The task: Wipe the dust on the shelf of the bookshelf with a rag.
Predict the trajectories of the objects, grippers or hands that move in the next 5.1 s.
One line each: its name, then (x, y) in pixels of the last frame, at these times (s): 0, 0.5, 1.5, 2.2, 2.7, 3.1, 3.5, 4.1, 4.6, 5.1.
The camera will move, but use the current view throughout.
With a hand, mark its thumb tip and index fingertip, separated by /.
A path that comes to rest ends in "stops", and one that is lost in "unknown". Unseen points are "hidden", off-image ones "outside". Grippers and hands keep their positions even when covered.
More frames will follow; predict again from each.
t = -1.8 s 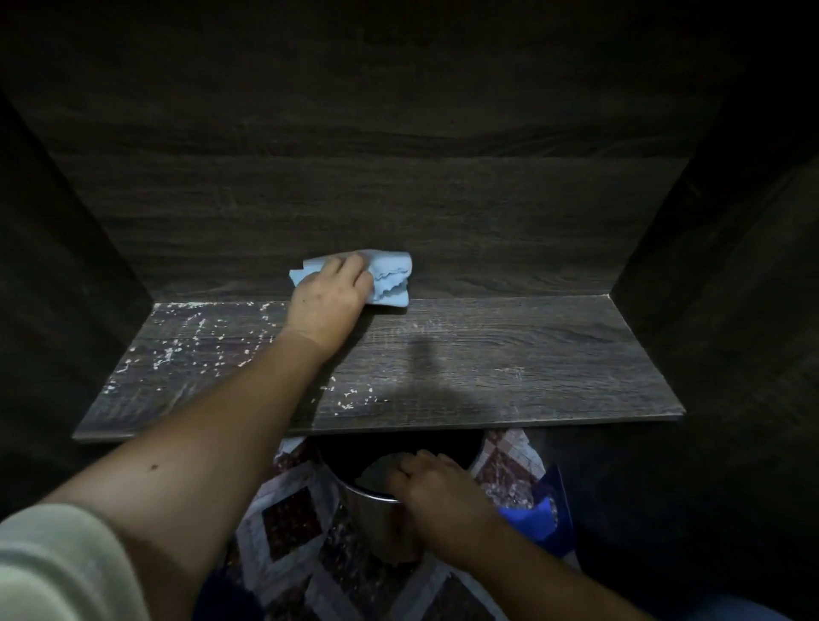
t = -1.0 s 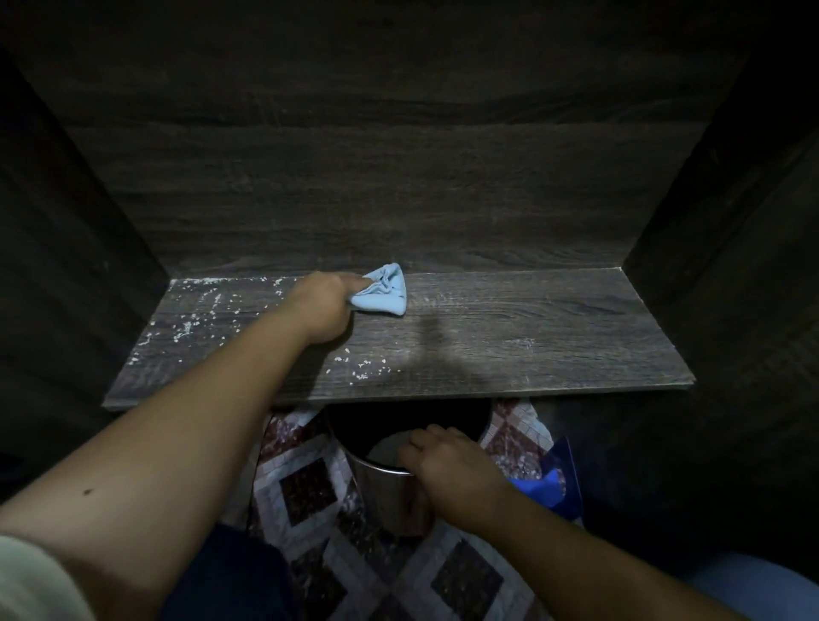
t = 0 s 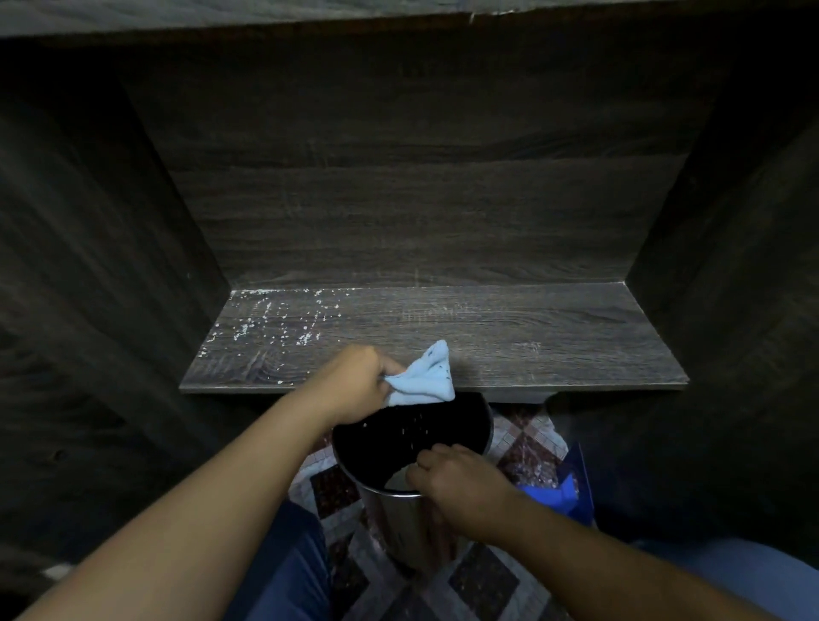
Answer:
light blue rag: (422, 378) (429, 339) (413, 332) (287, 316) (210, 340) (235, 346) (313, 343) (398, 334) (404, 328) (425, 300)
stainless steel trash bin: (409, 479) (418, 462) (409, 474) (377, 466) (363, 466) (366, 463) (387, 465) (411, 464) (430, 464) (436, 462)
left hand: (385, 385)/(413, 383) (401, 349)/(423, 333) (386, 373)/(399, 342) (274, 357)/(274, 324) (206, 375)/(200, 345) (242, 377)/(231, 355) (322, 368)/(308, 346) (389, 349)/(399, 343) (392, 350)/(397, 328) (404, 325)/(410, 303)
right hand: (443, 541)/(426, 507) (444, 487)/(429, 473) (438, 529)/(420, 500) (397, 478)/(383, 460) (377, 502)/(373, 487) (391, 513)/(372, 486) (412, 516)/(395, 487) (437, 502)/(425, 483) (454, 504)/(441, 481) (454, 476)/(444, 467)

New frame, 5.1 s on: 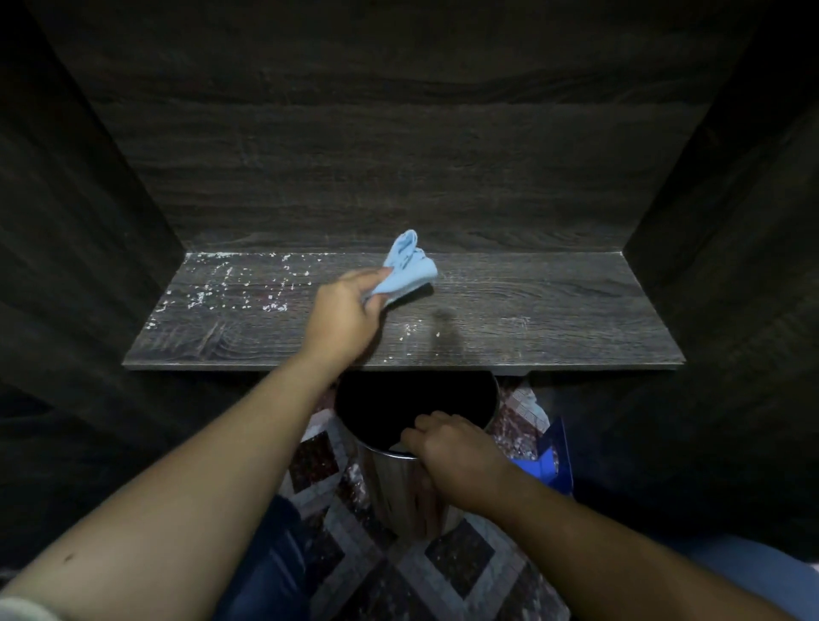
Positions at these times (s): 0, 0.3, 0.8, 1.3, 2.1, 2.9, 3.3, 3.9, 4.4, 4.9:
light blue rag: (403, 269) (421, 282) (427, 327) (420, 382) (354, 329) (306, 288) (363, 308) (423, 347) (411, 314) (435, 356)
stainless steel trash bin: (411, 447) (416, 433) (413, 449) (421, 472) (368, 454) (362, 438) (380, 444) (397, 447) (395, 447) (426, 460)
left hand: (378, 297)/(386, 272) (393, 303)/(410, 281) (387, 335)/(417, 319) (377, 388)/(415, 375) (316, 343)/(344, 328) (275, 311)/(298, 283) (329, 327)/(351, 301) (393, 355)/(421, 346) (376, 326)/(403, 306) (398, 359)/(431, 347)
right hand: (430, 462)/(420, 451) (433, 432)/(418, 417) (439, 496)/(429, 481) (459, 536)/(438, 504) (383, 447)/(368, 433) (384, 483)/(370, 458) (403, 489)/(386, 460) (416, 491)/(403, 464) (414, 486)/(402, 459) (451, 511)/(432, 480)

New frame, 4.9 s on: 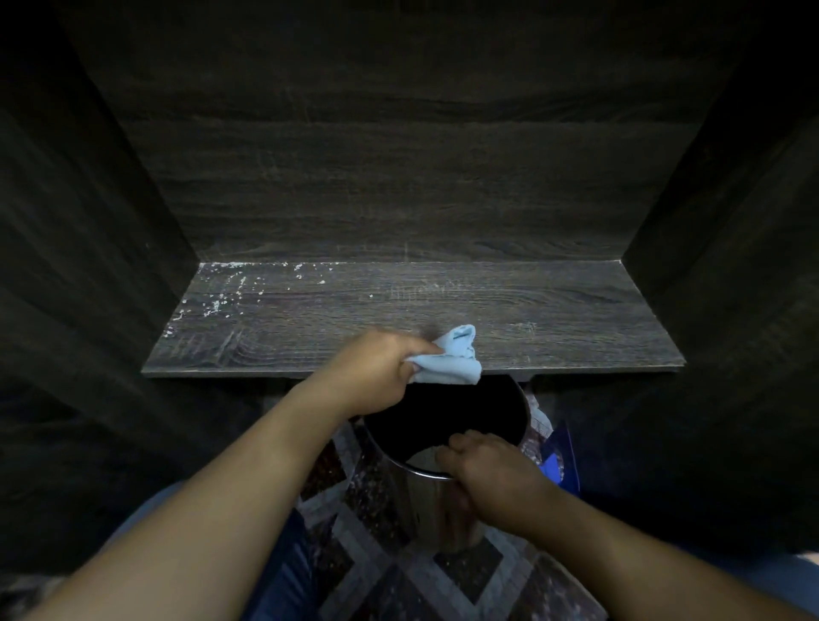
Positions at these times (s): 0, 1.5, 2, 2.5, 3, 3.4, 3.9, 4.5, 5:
light blue rag: (448, 360) (353, 271) (344, 242) (341, 257) (347, 271) (371, 302) (371, 269) (383, 280) (382, 323)
stainless steel trash bin: (439, 462) (396, 443) (376, 435) (375, 437) (387, 441) (395, 448) (403, 452) (408, 442) (395, 456)
left hand: (412, 363)/(444, 352) (322, 282)/(337, 265) (313, 259)/(321, 252) (311, 268)/(326, 247) (318, 278)/(341, 257) (344, 312)/(368, 293) (336, 289)/(352, 259) (352, 290)/(373, 271) (348, 334)/(373, 317)
right hand: (465, 512)/(445, 481) (406, 432)/(392, 420) (392, 459)/(383, 455) (386, 435)/(372, 421) (399, 435)/(388, 426) (406, 444)/(392, 431) (414, 447)/(400, 435) (417, 450)/(406, 432) (408, 454)/(394, 439)

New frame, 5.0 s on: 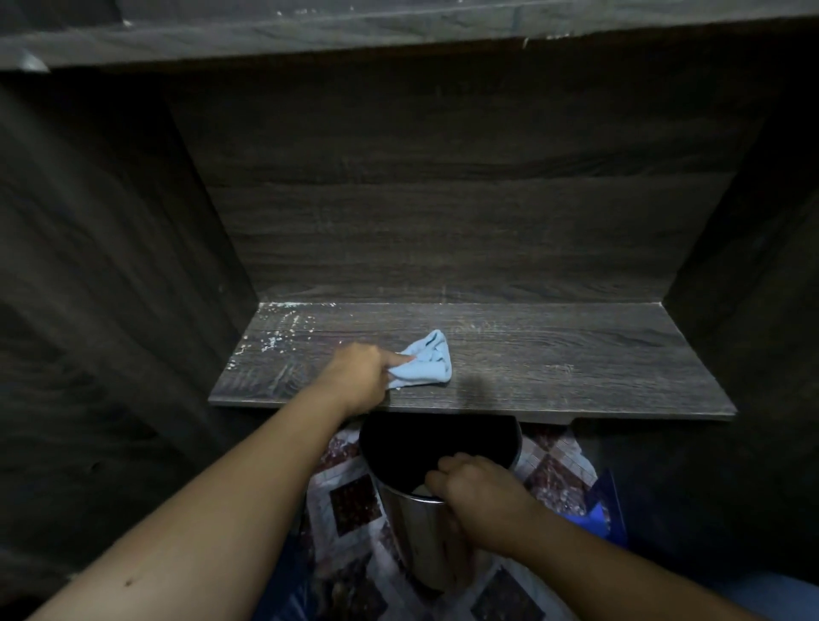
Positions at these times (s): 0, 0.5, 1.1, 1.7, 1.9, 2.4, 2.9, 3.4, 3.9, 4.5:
light blue rag: (422, 361) (442, 384) (425, 332) (451, 395) (422, 356) (294, 307) (313, 325) (391, 332) (404, 290) (435, 342)
stainless steel trash bin: (434, 492) (442, 497) (435, 495) (446, 503) (435, 498) (399, 478) (405, 481) (427, 484) (448, 482) (456, 484)
left hand: (391, 371)/(413, 355) (412, 385)/(439, 379) (394, 350)/(414, 326) (406, 392)/(444, 394) (389, 366)/(416, 358) (264, 343)/(280, 305) (288, 346)/(304, 318) (365, 344)/(385, 325) (378, 312)/(394, 285) (406, 351)/(429, 335)
right hand: (446, 491)/(433, 475) (457, 492)/(438, 478) (448, 491)/(430, 476) (459, 497)/(440, 482) (446, 490)/(426, 474) (410, 500)/(398, 484) (428, 527)/(410, 498) (449, 530)/(433, 499) (456, 484)/(443, 470) (463, 481)/(450, 466)

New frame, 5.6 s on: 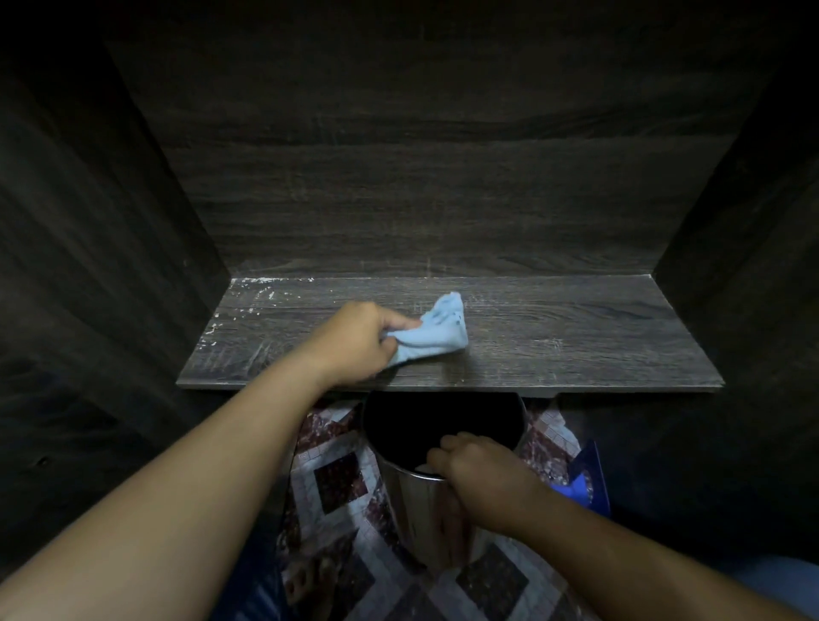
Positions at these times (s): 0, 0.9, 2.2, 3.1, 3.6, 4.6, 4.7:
light blue rag: (433, 330) (464, 358) (363, 335) (224, 301) (300, 302) (256, 287) (277, 288)
stainless steel trash bin: (438, 471) (452, 473) (384, 465) (377, 460) (383, 464) (386, 451) (386, 451)
left hand: (388, 337)/(421, 320) (425, 363)/(460, 352) (335, 349)/(356, 336) (225, 332)/(228, 305) (311, 323)/(295, 314) (267, 309)/(253, 304) (288, 313)/(276, 308)
right hand: (446, 466)/(432, 454) (456, 469)/(442, 456) (395, 462)/(377, 447) (392, 494)/(372, 475) (402, 506)/(385, 483) (402, 484)/(388, 463) (402, 482)/(388, 462)

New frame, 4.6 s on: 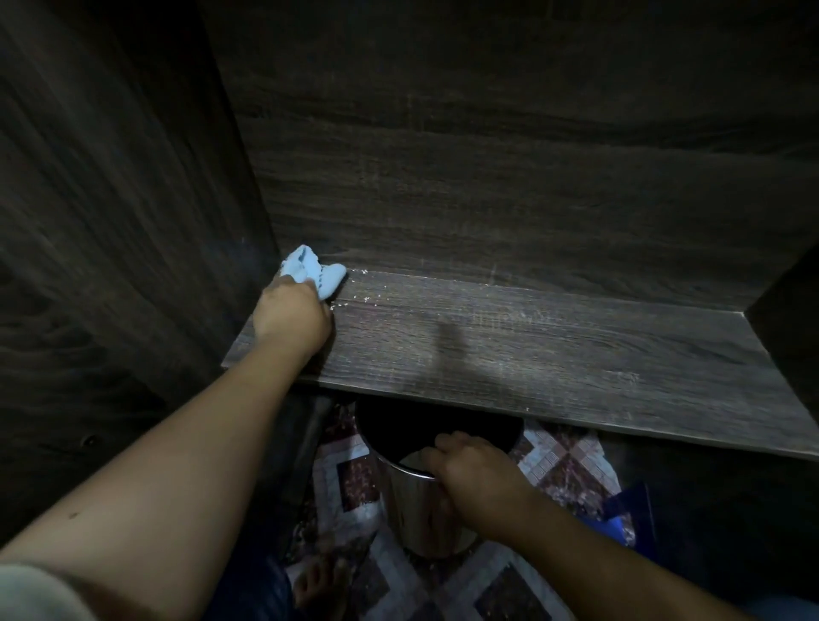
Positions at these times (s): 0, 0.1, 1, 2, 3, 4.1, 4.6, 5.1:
light blue rag: (311, 273) (333, 277) (291, 251) (296, 205) (381, 262) (494, 294) (507, 347) (528, 381)
stainless steel trash bin: (431, 469) (432, 468) (447, 463) (442, 465) (455, 472) (472, 479) (487, 489) (501, 513)
left hand: (320, 298)/(305, 290) (342, 305)/(328, 298) (289, 270)/(290, 260) (296, 238)/(297, 216) (389, 281)/(386, 257) (458, 309)/(483, 292) (478, 344)/(501, 345) (495, 375)/(528, 371)
right hand: (446, 507)/(434, 482) (446, 505)/(434, 482) (456, 503)/(443, 473) (460, 498)/(445, 481) (464, 482)/(441, 461) (481, 464)/(465, 450) (492, 479)/(480, 465) (510, 517)/(492, 489)

